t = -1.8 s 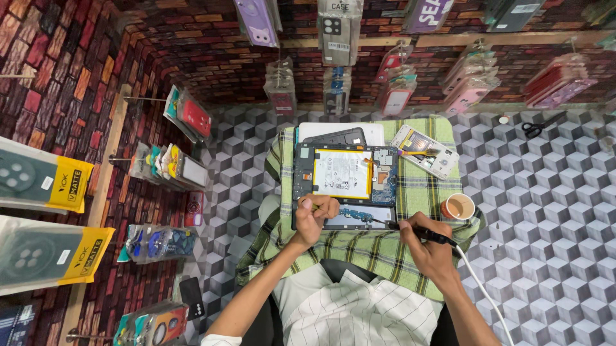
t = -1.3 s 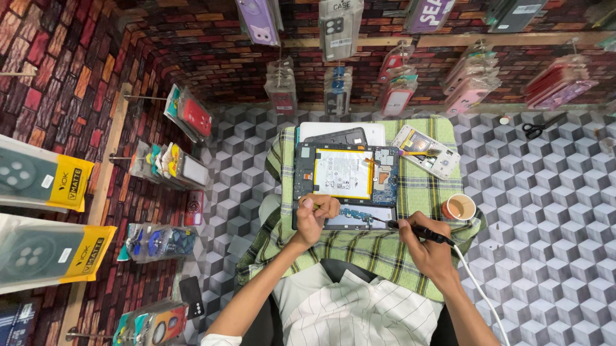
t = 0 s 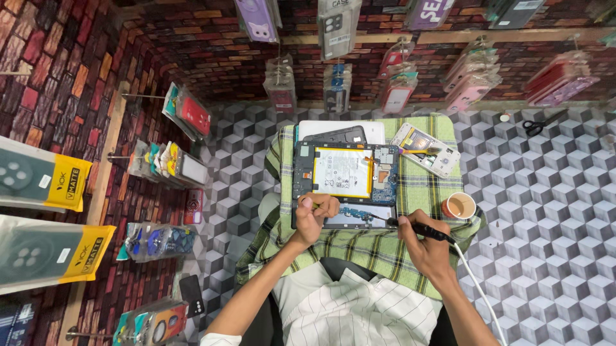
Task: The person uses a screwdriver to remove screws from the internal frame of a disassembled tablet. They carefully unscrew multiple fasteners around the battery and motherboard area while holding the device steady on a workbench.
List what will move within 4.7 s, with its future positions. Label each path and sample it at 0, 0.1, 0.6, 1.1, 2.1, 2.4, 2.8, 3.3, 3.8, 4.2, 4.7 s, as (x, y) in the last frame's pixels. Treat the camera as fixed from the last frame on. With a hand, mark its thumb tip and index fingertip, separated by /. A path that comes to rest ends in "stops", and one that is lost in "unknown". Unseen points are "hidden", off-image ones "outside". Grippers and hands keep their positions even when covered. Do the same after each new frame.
black soldering iron with white cord: (418, 228) (417, 228) (416, 230) (414, 232) (410, 237) (409, 237) (409, 238) (408, 239) (408, 238) (406, 239) (413, 233)
right hand: (402, 217)/(404, 229) (401, 218)/(403, 229) (400, 220)/(402, 229) (396, 221)/(401, 231) (393, 226)/(401, 236) (393, 226)/(401, 236) (392, 226)/(401, 237) (392, 227)/(401, 239) (392, 226)/(402, 238) (390, 231)/(398, 239) (394, 224)/(403, 235)

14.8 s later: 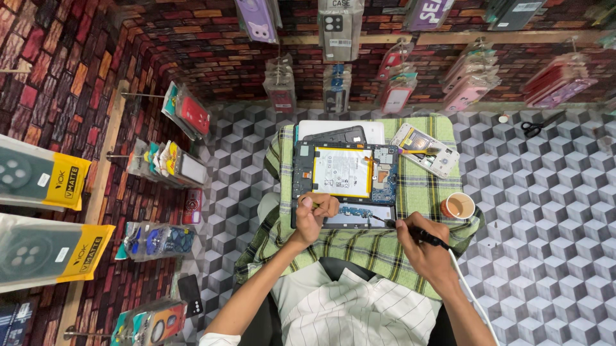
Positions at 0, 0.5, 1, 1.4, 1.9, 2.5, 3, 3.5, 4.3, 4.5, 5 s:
black soldering iron with white cord: (415, 232) (413, 232) (412, 230) (411, 229) (407, 236) (402, 238) (400, 238) stops
right hand: (398, 221)/(407, 232) (396, 222)/(405, 233) (395, 220)/(404, 231) (394, 220)/(402, 231) (392, 225)/(394, 232) (385, 227)/(388, 234) (384, 228)/(387, 232) (381, 228)/(384, 231) stops

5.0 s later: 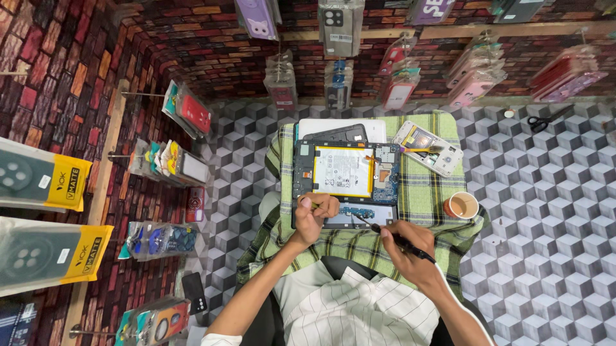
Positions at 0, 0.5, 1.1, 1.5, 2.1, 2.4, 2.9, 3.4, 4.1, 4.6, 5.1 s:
black soldering iron with white cord: (399, 240) (398, 241) (397, 240) (397, 240) (399, 239) (398, 238) (397, 240) (397, 240) (397, 238) (410, 231) (433, 228)
left hand: (308, 199)/(312, 213) (308, 199)/(312, 213) (307, 199)/(312, 213) (308, 199)/(311, 214) (308, 198)/(311, 213) (307, 197)/(312, 213) (307, 197)/(312, 212) (307, 197)/(312, 212) (308, 196)/(312, 212) (306, 198)/(310, 207) (347, 214)/(350, 201)
right hand: (383, 230)/(386, 232) (381, 230)/(385, 234) (381, 231)/(386, 236) (381, 231)/(386, 235) (382, 230)/(386, 233) (381, 229)/(385, 232) (381, 230)/(386, 234) (381, 231)/(385, 233) (381, 228)/(385, 233) (395, 219)/(395, 222) (418, 212)/(415, 215)

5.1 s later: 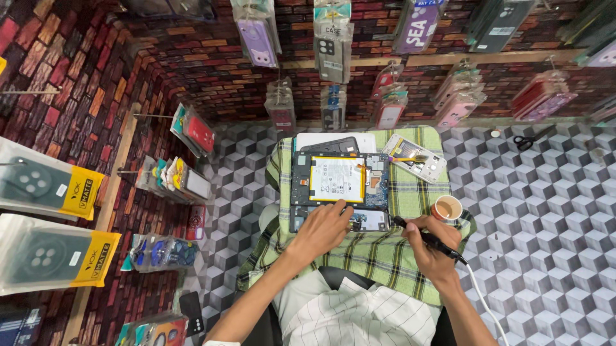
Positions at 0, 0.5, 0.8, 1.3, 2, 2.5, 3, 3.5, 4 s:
black soldering iron with white cord: (426, 237) (422, 235) (417, 235) (405, 239) (414, 235) stops
small yellow-green screwdriver: hidden hidden hidden (336, 223) (334, 227) (333, 229) (298, 207) (284, 202) hidden
small blue circuit board: (354, 218) (354, 216) (355, 219) (354, 219) (349, 219) (347, 215) (308, 195) hidden hidden
left hand: (344, 228)/(347, 215) (335, 227)/(343, 218) (345, 228)/(345, 221) (343, 231)/(342, 220) (340, 228)/(336, 221) (335, 232)/(333, 228) (304, 209)/(305, 207) (292, 203)/(292, 202) (304, 204)/(304, 198)
right hand: (411, 222)/(409, 225) (408, 222)/(406, 226) (401, 222)/(401, 225) (389, 229)/(391, 230) (397, 224)/(399, 226) stops

